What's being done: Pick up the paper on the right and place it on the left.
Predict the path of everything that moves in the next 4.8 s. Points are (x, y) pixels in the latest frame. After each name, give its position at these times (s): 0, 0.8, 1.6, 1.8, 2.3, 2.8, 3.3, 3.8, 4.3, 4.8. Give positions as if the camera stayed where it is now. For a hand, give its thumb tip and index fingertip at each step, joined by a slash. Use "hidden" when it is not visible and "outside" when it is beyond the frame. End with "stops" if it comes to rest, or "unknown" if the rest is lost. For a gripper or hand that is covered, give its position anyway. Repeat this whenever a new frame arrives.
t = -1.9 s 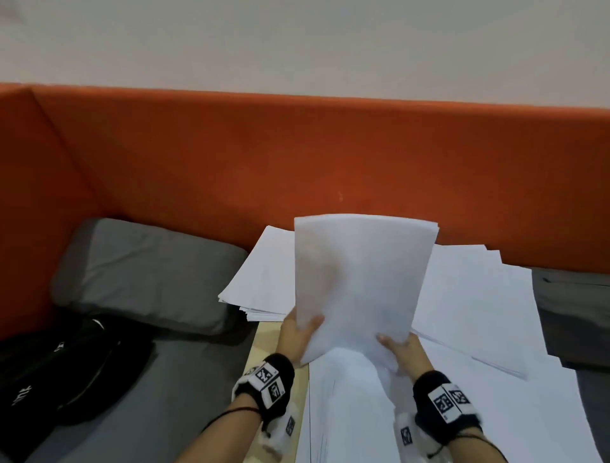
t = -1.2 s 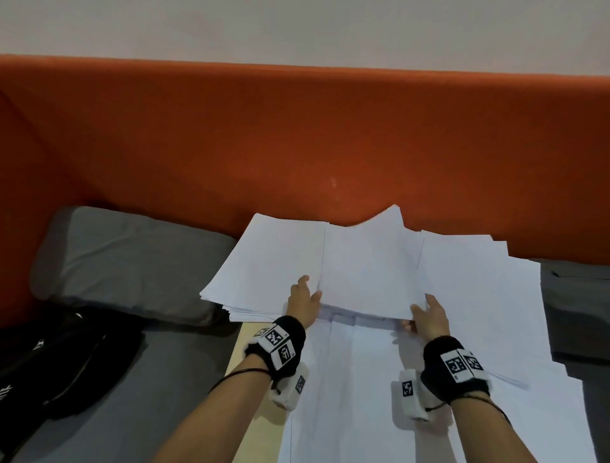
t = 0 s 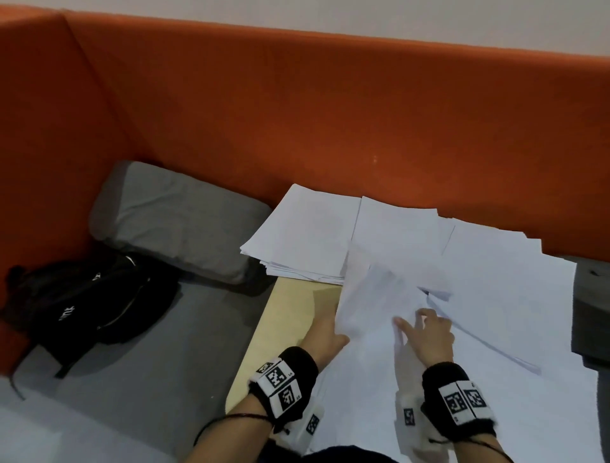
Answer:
sheaf of white paper: (370, 348) (354, 356) (367, 349) (365, 333) (365, 350) (375, 352) (365, 348) (388, 335) (371, 342) (373, 345)
left hand: (346, 335)/(351, 309) (330, 331)/(318, 300) (342, 311)/(346, 293) (331, 282)/(339, 270) (318, 298)/(315, 278) (352, 314)/(349, 279) (342, 313)/(340, 282) (341, 291)/(347, 289) (335, 313)/(331, 291) (349, 316)/(337, 277)
right hand: (395, 318)/(418, 315) (358, 363)/(382, 319) (379, 335)/(401, 301) (394, 314)/(423, 292) (407, 336)/(448, 324) (425, 345)/(443, 328) (404, 340)/(402, 304) (443, 316)/(448, 303) (398, 327)/(413, 306) (405, 330)/(427, 314)

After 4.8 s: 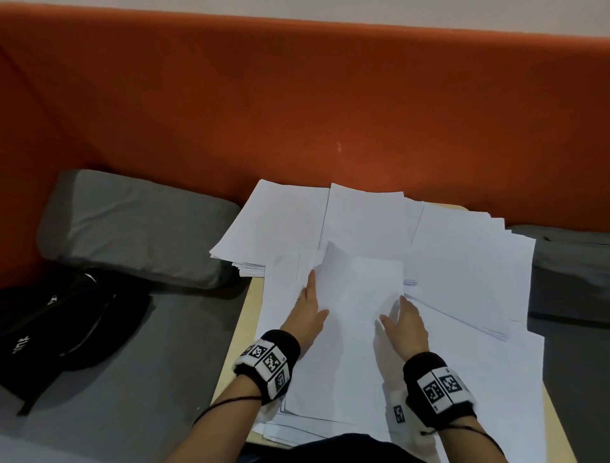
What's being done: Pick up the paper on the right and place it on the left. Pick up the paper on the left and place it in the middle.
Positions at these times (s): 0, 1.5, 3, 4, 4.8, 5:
sheaf of white paper: (355, 332) (383, 298) (372, 328) (374, 313) (387, 282) (385, 279)
left hand: (327, 308)/(311, 270) (328, 269)/(337, 258) (298, 301)/(285, 288) (326, 281)/(329, 271) (348, 234)/(350, 223) (350, 248)/(350, 240)
right hand: (382, 315)/(401, 296) (435, 291)/(438, 278) (413, 327)/(418, 322) (413, 309)/(415, 307) (422, 260)/(435, 258) (406, 278)/(414, 269)

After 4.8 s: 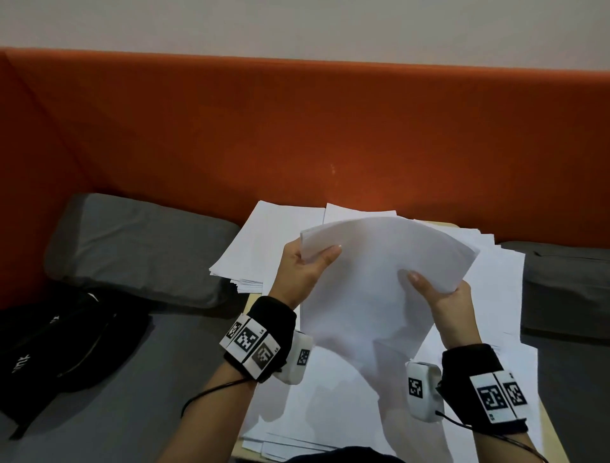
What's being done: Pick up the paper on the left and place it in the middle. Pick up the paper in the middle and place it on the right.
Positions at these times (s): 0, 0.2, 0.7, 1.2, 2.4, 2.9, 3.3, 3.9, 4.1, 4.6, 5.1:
sheaf of white paper: (374, 291) (373, 289) (373, 294) (366, 351) (364, 348) (363, 348) (358, 349) (365, 340) (359, 331) (372, 269) (364, 266)
left hand: (336, 247)/(337, 236) (339, 261)/(338, 252) (339, 263)/(336, 248) (301, 325)/(297, 311) (307, 311)/(308, 307) (286, 313)/(281, 304) (288, 314)/(280, 301) (296, 293)/(301, 273) (321, 292)/(316, 271) (319, 237)/(315, 217) (308, 228)/(300, 209)
right hand: (407, 271)/(418, 268) (394, 289)/(401, 280) (407, 290)/(410, 283) (407, 342)/(413, 345) (402, 341)/(408, 342) (400, 341)/(404, 342) (394, 341)/(399, 342) (399, 335)/(403, 334) (391, 322)/(391, 321) (415, 270)/(439, 252) (408, 260)/(406, 260)

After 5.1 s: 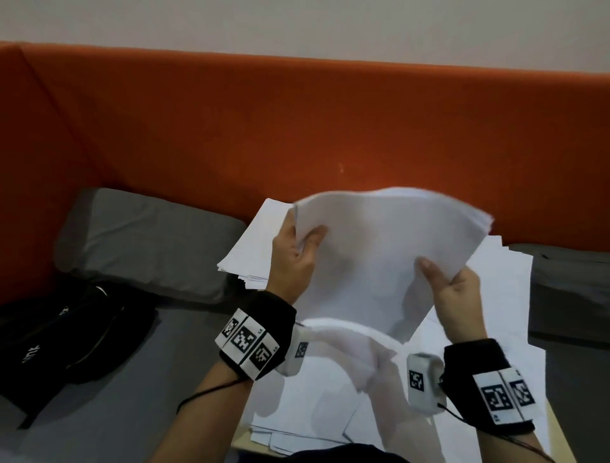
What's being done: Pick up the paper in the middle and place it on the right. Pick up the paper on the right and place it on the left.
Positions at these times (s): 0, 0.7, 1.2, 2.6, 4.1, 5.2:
sheaf of white paper: (376, 263) (377, 307) (361, 343) (384, 333) (378, 331) (417, 293)
loose white paper sheets: hidden (292, 339) (292, 339) (298, 275) (274, 227) (342, 263)
left hand: (322, 224)/(315, 205) (294, 314)/(282, 297) (287, 321)/(282, 308) (253, 260)/(255, 258) (258, 260)/(254, 256) (302, 271)/(303, 263)
right hand: (420, 258)/(417, 258) (413, 304)/(412, 305) (398, 337)/(400, 340) (417, 336)/(423, 338) (426, 324)/(420, 339) (426, 299)/(422, 295)

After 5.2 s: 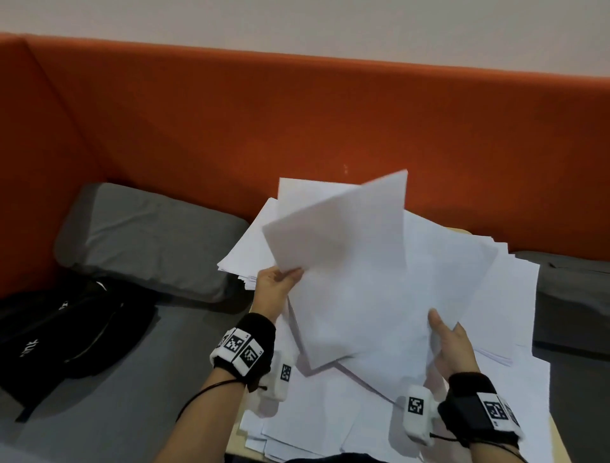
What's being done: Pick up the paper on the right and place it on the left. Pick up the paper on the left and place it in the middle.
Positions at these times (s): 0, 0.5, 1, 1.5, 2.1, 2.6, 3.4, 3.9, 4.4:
sheaf of white paper: (419, 301) (376, 299) (375, 276) (364, 297) (382, 275) (365, 337) (365, 336) (366, 335) (378, 335)
loose white paper sheets: (343, 267) (355, 285) hidden hidden hidden hidden hidden hidden hidden
loose white paper sheets: hidden hidden hidden hidden hidden (293, 345) (298, 340) (298, 341) (338, 237)
left hand: (303, 274)/(304, 266) (321, 295)/(330, 288) (333, 262)/(293, 223) (331, 255)/(320, 240) (303, 290)/(302, 271) (284, 325)/(281, 310) (292, 315)/(289, 302) (309, 317)/(294, 329) (293, 225)/(295, 210)
right hand: (429, 308)/(424, 303) (399, 300)/(403, 291) (410, 277)/(418, 261) (390, 277)/(410, 264) (415, 285)/(413, 283) (403, 337)/(406, 339) (402, 338)/(406, 341) (402, 338)/(407, 341) (411, 338)/(410, 340)

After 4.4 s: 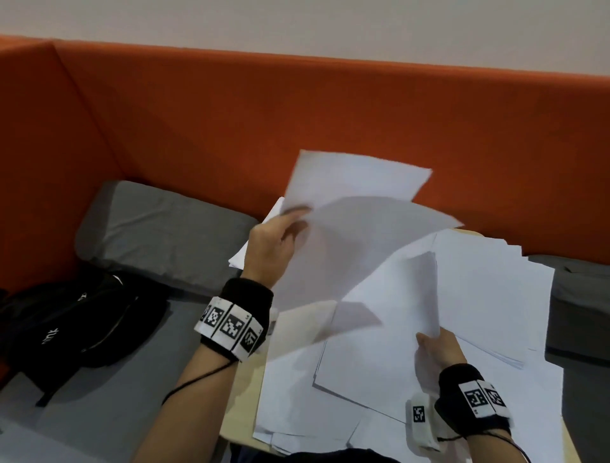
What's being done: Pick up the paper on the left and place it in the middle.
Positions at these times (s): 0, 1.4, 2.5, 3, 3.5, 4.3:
sheaf of white paper: (386, 334) (375, 278) (375, 328) (375, 330) (382, 349) (379, 267)
white paper sheet: hidden hidden (301, 334) (304, 334) (326, 230) (374, 277)
left hand: (304, 221)/(305, 207) (338, 238)/(314, 217) (293, 316)/(275, 301) (299, 321)/(299, 314) (282, 217)/(278, 205) (325, 253)/(324, 242)
right hand: (419, 338)/(419, 341) (419, 259)/(427, 253) (411, 333)/(415, 339) (410, 334)/(416, 338) (413, 329)/(411, 331) (414, 278)/(413, 268)

